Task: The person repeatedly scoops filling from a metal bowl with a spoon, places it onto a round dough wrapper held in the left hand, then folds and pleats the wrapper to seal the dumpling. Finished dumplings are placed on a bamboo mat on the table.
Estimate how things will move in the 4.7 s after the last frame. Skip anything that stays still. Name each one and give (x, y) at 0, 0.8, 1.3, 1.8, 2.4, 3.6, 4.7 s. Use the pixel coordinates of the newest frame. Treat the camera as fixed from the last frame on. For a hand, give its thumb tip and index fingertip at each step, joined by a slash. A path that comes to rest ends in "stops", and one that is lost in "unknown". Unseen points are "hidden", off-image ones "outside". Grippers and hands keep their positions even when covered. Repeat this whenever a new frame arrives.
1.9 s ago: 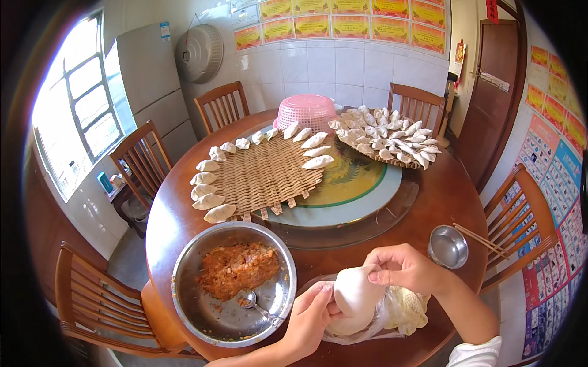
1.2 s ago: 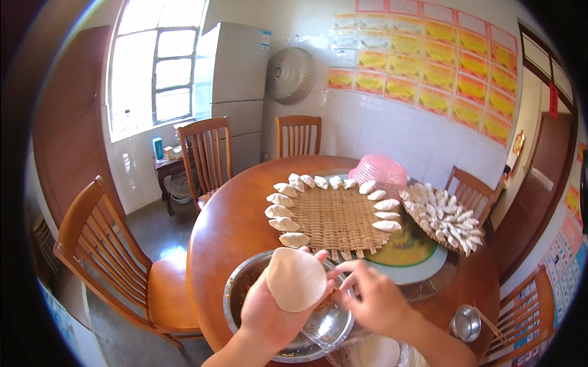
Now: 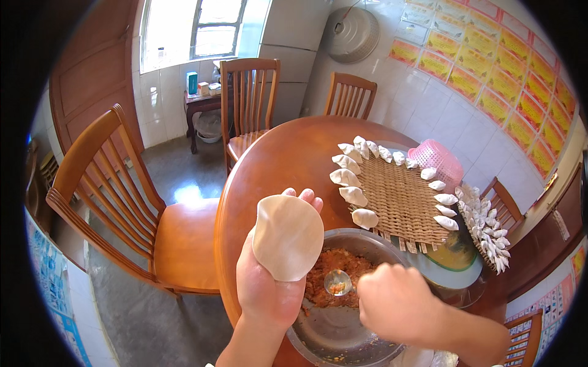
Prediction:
round dough wrapper: (288, 237) (258, 232) (261, 232) (259, 232) (257, 233) (264, 265) (306, 271)
metal spoon: (345, 284) (334, 279) (329, 277) (328, 277) (322, 296) (312, 251) (362, 278)
left hand: (262, 218)/(289, 192) (226, 218)/(253, 181) (231, 218)/(254, 183) unknown
right hand: (366, 306)/(373, 302) (339, 266)/(337, 264) (349, 275)/(347, 272) (347, 283)/(344, 278) (343, 296)/(339, 294) (341, 257)/(339, 253) (405, 303)/(394, 291)

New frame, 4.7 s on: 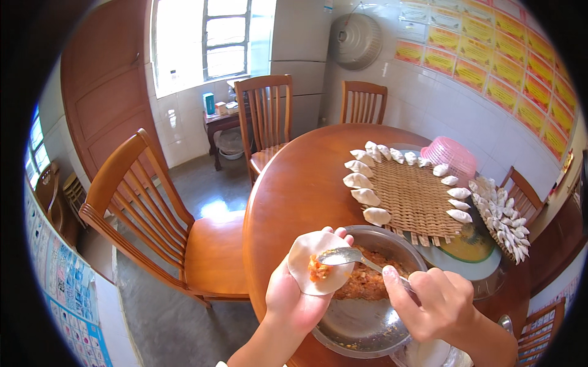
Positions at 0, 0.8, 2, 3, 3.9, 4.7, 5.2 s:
round dough wrapper: (320, 262) (386, 298) (345, 283) (382, 303) (449, 328) (340, 260) (316, 254)
metal spoon: (362, 261) (428, 300) (392, 262) (397, 273) (397, 273) (388, 270) (381, 266)
left hand: (299, 245)/(330, 231) (375, 278)/(400, 269) (326, 263)/(351, 248) (370, 283)/(394, 267) (448, 307)/(466, 301) (321, 241)/(344, 213) (293, 239)/(315, 212)
right hand: (407, 287)/(393, 273) (455, 324)/(451, 311) (398, 251)/(399, 252) (455, 294)/(473, 265) outside/(465, 357) (401, 295)/(407, 286) (405, 287)/(405, 283)

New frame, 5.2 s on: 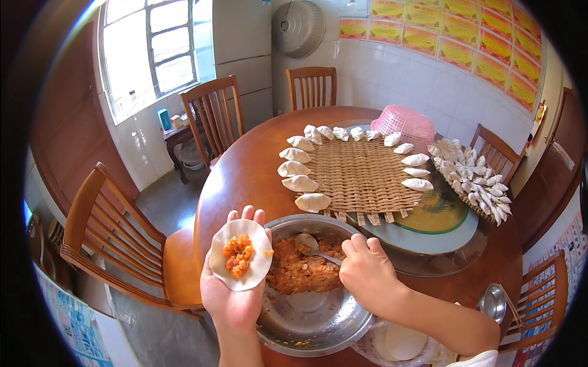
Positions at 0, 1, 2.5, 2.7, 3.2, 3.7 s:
round dough wrapper: (241, 254) hidden (253, 256) stops
metal spoon: (322, 255) (332, 274) (330, 245) (334, 242) (345, 254) (345, 254)
right hand: (360, 273)/(359, 268) (406, 267)/(402, 263) (360, 234)/(353, 229) (358, 226)/(349, 214) (375, 238)/(365, 221) (441, 266)/(442, 245)

